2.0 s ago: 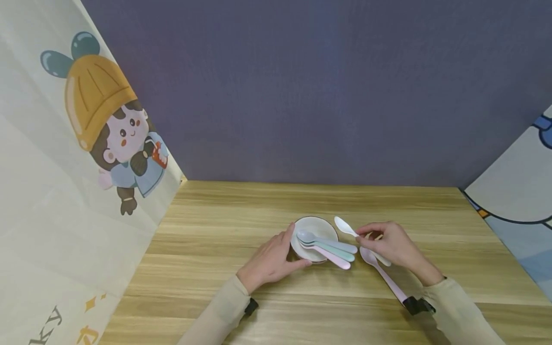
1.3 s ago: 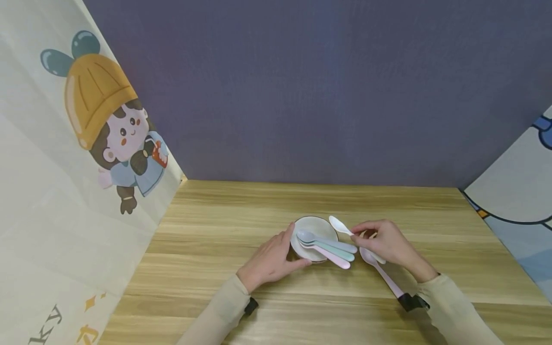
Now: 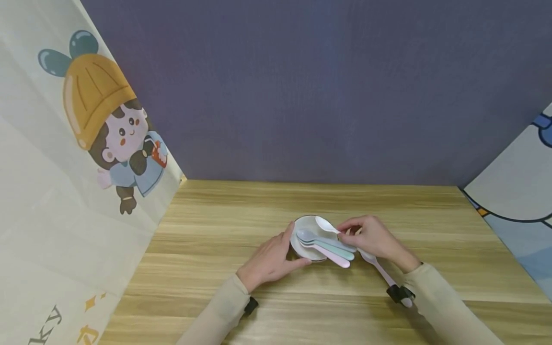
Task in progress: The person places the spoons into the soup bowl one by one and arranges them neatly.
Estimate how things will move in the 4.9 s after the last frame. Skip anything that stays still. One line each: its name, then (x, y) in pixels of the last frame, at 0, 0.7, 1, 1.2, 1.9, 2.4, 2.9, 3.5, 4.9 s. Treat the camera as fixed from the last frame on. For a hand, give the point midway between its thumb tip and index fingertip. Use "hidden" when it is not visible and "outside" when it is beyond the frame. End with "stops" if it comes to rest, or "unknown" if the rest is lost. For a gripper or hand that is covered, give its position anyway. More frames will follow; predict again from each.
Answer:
white plastic spoon: (342, 235) (337, 234) (334, 235) (333, 236) stops
right hand: (342, 236) (335, 237) (333, 238) (332, 239) (330, 239) (328, 239) (329, 239) (333, 237) (358, 228)

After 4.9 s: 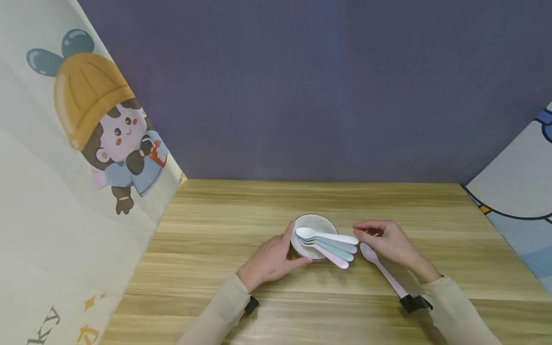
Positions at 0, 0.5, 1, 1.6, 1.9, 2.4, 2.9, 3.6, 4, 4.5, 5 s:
pink plastic spoon: (386, 272) (386, 272) (386, 272) (386, 272) (386, 272) (386, 272) (386, 272) (371, 311) (371, 310) (379, 299) (394, 274)
left hand: (304, 240) (308, 238) (301, 253) (301, 254) (291, 269) (297, 254) (296, 254) (295, 255) (295, 254) (299, 251) (308, 242)
right hand: (358, 232) (369, 230) (370, 259) (371, 264) (367, 291) (372, 272) (376, 282) (379, 292) (378, 294) (380, 289) (388, 271)

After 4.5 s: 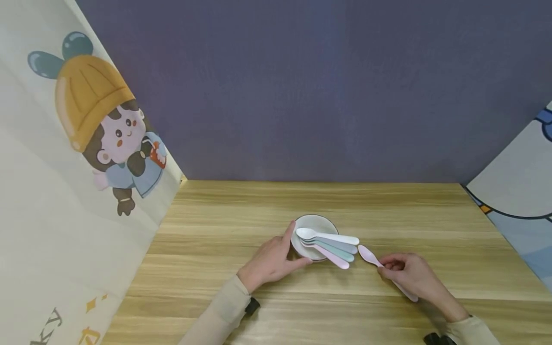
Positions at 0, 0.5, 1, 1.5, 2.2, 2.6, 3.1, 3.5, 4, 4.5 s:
pink plastic spoon: (386, 272) (397, 249) (392, 247) (388, 247) (399, 221) (400, 218) (394, 232) (389, 229) (386, 225) (382, 220)
left hand: (304, 240) (312, 232) (308, 231) (305, 232) (312, 222) (313, 222) (310, 231) stops
right hand: (383, 271) (389, 254) (387, 253) (388, 252) (389, 232) (390, 229) (388, 237) (385, 235) (382, 231) (377, 227)

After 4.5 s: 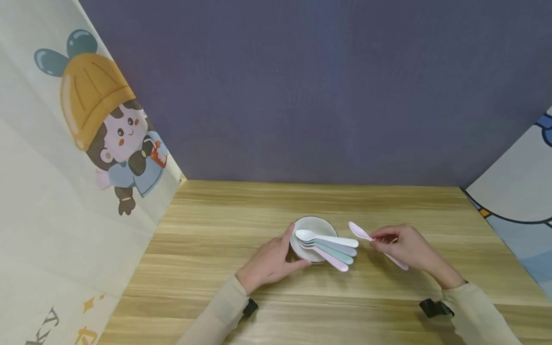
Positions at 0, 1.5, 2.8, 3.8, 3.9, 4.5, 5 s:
pink plastic spoon: (377, 244) (365, 238) (350, 234) (335, 236) (334, 236) (328, 236) (327, 236)
right hand: (374, 243) (361, 237) (346, 236) (331, 237) (330, 238) (325, 236) (326, 233)

